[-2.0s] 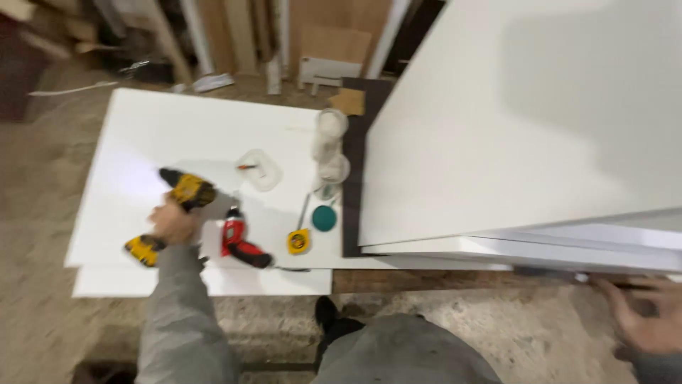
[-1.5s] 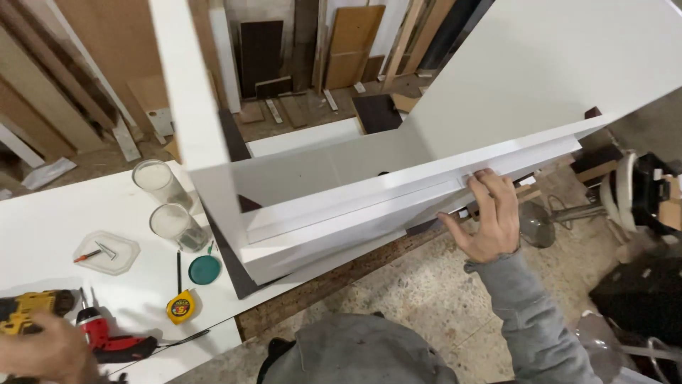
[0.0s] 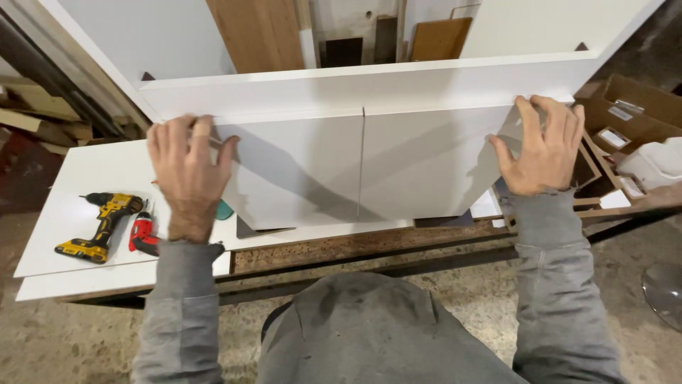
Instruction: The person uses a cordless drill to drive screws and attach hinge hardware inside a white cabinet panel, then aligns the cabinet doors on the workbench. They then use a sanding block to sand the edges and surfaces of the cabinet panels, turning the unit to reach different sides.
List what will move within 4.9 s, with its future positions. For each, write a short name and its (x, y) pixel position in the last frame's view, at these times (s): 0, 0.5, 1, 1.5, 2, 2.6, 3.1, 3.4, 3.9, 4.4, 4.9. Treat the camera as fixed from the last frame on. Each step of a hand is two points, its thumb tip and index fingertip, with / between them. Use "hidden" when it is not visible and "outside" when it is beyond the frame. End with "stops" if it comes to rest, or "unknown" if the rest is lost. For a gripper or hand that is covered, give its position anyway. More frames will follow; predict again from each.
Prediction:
left hand: (244, 142)/(213, 120) (326, 135)/(317, 110) (194, 147)/(162, 135) (233, 148)/(210, 131) (247, 155)/(231, 160) (379, 250)/(371, 252) (346, 317)/(340, 319) (334, 308)/(328, 308) (239, 211)/(218, 199) (204, 191)/(184, 172) (225, 281)/(226, 278)
right hand: (487, 142)/(518, 107) (374, 157)/(382, 110) (470, 140)/(492, 116) (439, 152)/(463, 134) (552, 176)/(582, 167) (481, 227)/(482, 205) (452, 232)/(454, 205) (486, 199)/(485, 182) (537, 181)/(548, 166) (286, 263)/(289, 242) (287, 273)/(287, 252)

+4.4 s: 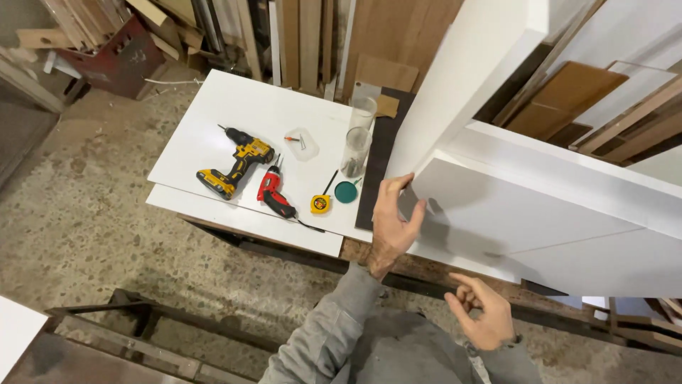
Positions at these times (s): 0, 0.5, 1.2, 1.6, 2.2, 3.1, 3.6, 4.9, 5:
left hand: (420, 201)/(407, 174) (328, 261)/(328, 257) (280, 286)/(280, 284) (297, 261)/(296, 260) (331, 243)/(331, 241) (298, 296)/(295, 295) (332, 298)/(327, 296) (351, 296)/(344, 291) (356, 280)/(351, 273)
right hand: (450, 294)/(455, 273) (437, 299)/(440, 278) (446, 294)/(453, 271) (450, 297)/(457, 276) (451, 299)/(459, 277) (484, 332)/(493, 313) (508, 316)/(511, 296) (501, 311)/(505, 289) (508, 303)/(513, 281)

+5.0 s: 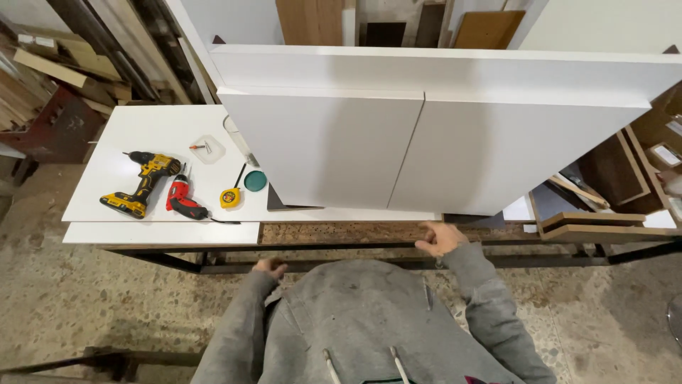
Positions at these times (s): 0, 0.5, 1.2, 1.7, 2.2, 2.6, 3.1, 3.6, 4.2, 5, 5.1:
metal scraper with dark handle: hidden hidden hidden hidden hidden hidden hidden (552, 185) (647, 166) (650, 136) (650, 136)
left hand: (289, 265)/(285, 261) (308, 184)/(309, 175) (376, 151)/(400, 131) (347, 158)/(374, 140) (357, 193)/(365, 168) (375, 257)/(381, 246) (448, 259)/(451, 247) (519, 265)/(514, 252) (618, 216)/(636, 187) (631, 170)/(646, 134) (630, 172)/(645, 135)
right hand: (417, 245)/(423, 225) (442, 216)/(450, 192) (428, 168)/(451, 131) (518, 158)/(589, 134) (384, 209)/(398, 175) (436, 246)/(442, 235) (604, 203)/(616, 196) (561, 193)/(566, 180) (653, 172)/(658, 159) (662, 158)/(663, 121) (662, 157)/(663, 121)

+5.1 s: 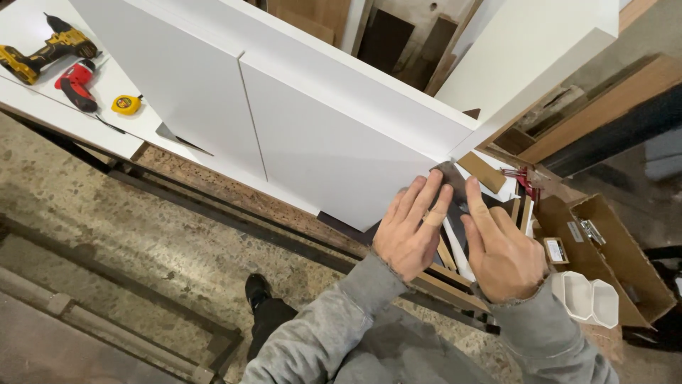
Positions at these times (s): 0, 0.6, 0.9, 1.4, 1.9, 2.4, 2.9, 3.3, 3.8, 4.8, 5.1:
metal scraper with dark handle: (456, 191) (447, 183) (439, 179) (421, 169) (399, 157) (368, 134) (364, 126) (343, 121) (315, 104) (282, 89) (282, 87)
left hand: (434, 223)/(445, 185) (423, 217)/(435, 179) (416, 214)/(427, 173) (399, 203)/(405, 163) (384, 200)/(383, 153) (359, 176)/(357, 127) (346, 172)/(345, 116) (334, 165)/(328, 109) (307, 151)/(297, 95) (278, 133)/(262, 76) (278, 133)/(262, 75)
right hand: (461, 218)/(467, 179) (453, 214)/(458, 174) (448, 211)/(451, 171) (425, 203)/(428, 157) (407, 192)/(408, 148) (385, 174)/(386, 126) (373, 164)/(375, 115) (360, 159)/(357, 110) (331, 143)/(327, 94) (295, 127)/(290, 78) (291, 124)/(284, 74)

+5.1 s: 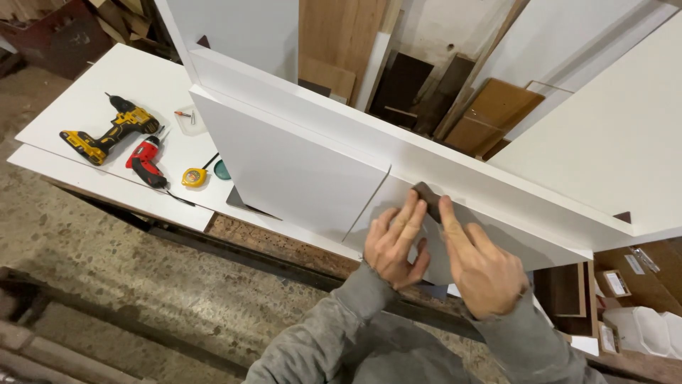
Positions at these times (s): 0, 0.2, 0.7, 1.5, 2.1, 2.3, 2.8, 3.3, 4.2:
metal scraper with dark handle: (432, 206) (419, 202) (417, 203) (411, 198) (414, 200) (416, 201) (412, 199) (408, 199) (395, 214)
left hand: (419, 241)/(419, 201) (413, 237)/(411, 199) (409, 239)/(408, 198) (406, 233)/(403, 193) (401, 231)/(399, 192) (402, 231)/(400, 194) (400, 232)/(397, 191) (398, 235)/(395, 193) (373, 226)/(385, 205)
right hand: (441, 239)/(440, 199) (437, 238)/(438, 197) (434, 237)/(434, 198) (427, 233)/(425, 191) (426, 232)/(425, 193) (426, 232)/(424, 192) (423, 231)/(421, 192) (418, 232)/(419, 193) (390, 223)/(388, 223)

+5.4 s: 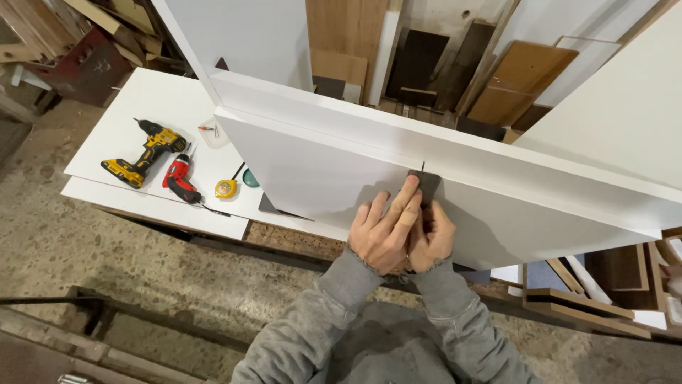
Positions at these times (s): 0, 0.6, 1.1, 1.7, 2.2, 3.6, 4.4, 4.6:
metal scraper with dark handle: (424, 194) (483, 235) (471, 247) (473, 264) (511, 294) (625, 317) (555, 232) (544, 232)
left hand: (406, 211)/(414, 188) (411, 213)/(426, 175) (427, 184)/(434, 169) (413, 205)/(422, 190) (422, 230)/(447, 210) (539, 302)/(561, 279) outside (673, 194)/outside
right hand: (415, 208)/(413, 201) (477, 241)/(472, 244) (467, 255)/(462, 260) (468, 270)/(464, 276) (473, 274)/(491, 271) (592, 305)/(599, 301) (556, 238)/(567, 229) (549, 239)/(554, 234)

